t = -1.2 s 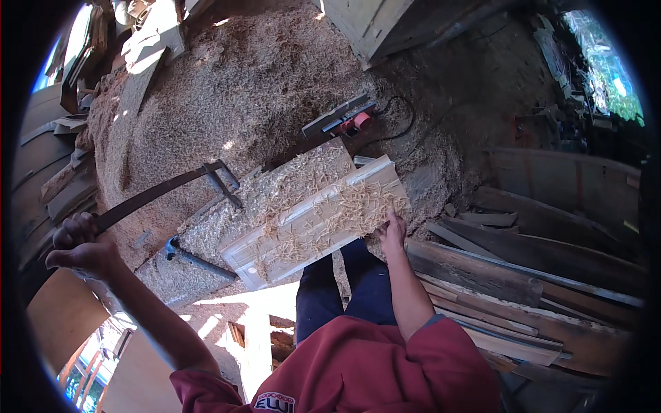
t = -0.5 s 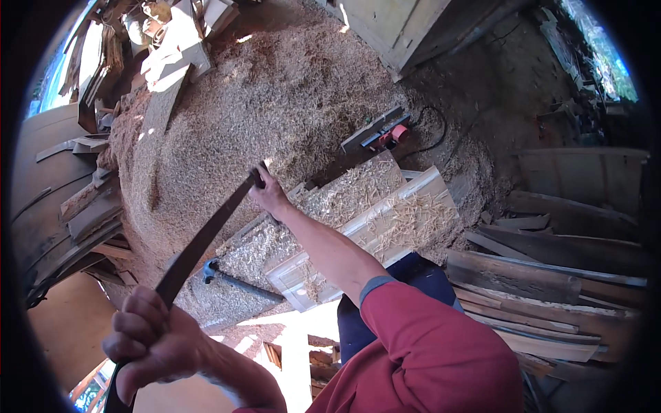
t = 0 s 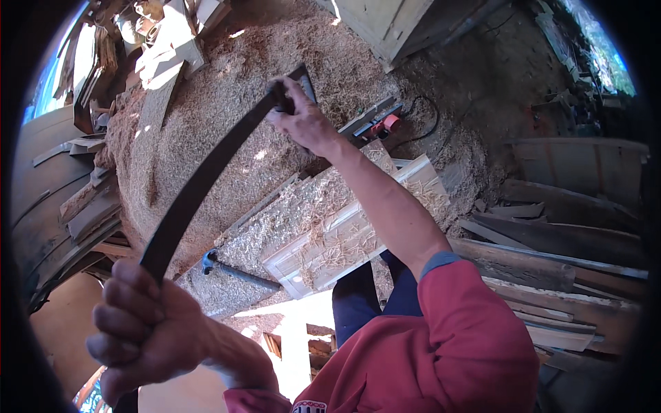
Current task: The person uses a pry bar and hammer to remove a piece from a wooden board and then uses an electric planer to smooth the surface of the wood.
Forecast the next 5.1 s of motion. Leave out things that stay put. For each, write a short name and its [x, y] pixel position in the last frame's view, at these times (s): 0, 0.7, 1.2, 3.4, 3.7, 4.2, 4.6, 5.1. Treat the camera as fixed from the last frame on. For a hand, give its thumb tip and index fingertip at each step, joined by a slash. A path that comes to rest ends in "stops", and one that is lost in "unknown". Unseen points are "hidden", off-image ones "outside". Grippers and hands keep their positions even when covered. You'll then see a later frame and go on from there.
long dark metal bar with clamp head: [201, 181] [298, 113] [277, 123] [321, 33] [351, 45] [335, 54] [325, 68] [324, 69]
claw hammer with black handle: [240, 274] [240, 274] [240, 274] [214, 263] [222, 237] [342, 237] [382, 209] [401, 190]
left hand: [105, 387]/[136, 338] [424, 12]/[418, 98] outside/[485, 82] [558, 7]/[537, 13] [591, 102]/[568, 124] [597, 85]/[576, 103] [610, 110]/[577, 138] [616, 121]/[578, 150]
right hand: [270, 121]/[272, 89] [388, 126]/[398, 106] [372, 159]/[384, 132] [231, 281]/[230, 268] [237, 255]/[237, 243] [357, 267]/[367, 262] [391, 232]/[402, 230] [406, 217]/[416, 202]

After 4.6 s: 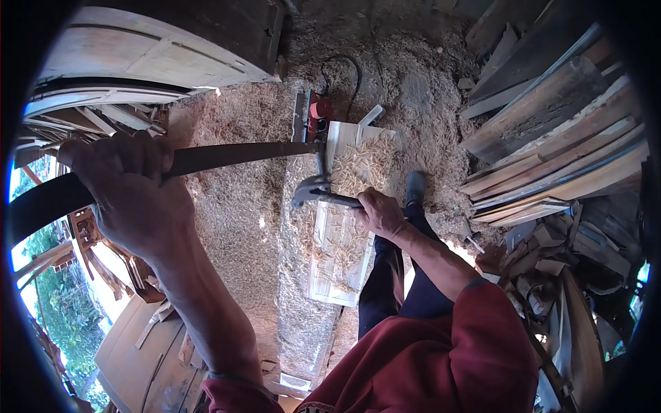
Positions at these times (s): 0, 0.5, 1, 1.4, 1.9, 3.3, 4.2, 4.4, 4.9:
long dark metal bar with clamp head: [207, 158] [208, 160] [208, 160] [200, 168] [199, 167] hidden [117, 151] stops
claw hammer with black handle: [333, 198] [339, 167] [338, 179] [326, 182] [328, 183] [295, 294] [315, 318] stops
left hand: [73, 149]/[113, 163] [70, 149]/[116, 169] [68, 151]/[120, 178] [65, 164]/[111, 189] [83, 157]/[100, 177] unknown
right hand: [352, 210]/[361, 199] [362, 182]/[355, 164] [362, 189]/[352, 174] [353, 190]/[342, 174] [358, 191]/[347, 177] [317, 304]/[306, 293] [381, 236]/[363, 221] [412, 232]/[388, 235] [388, 133]/[363, 113]

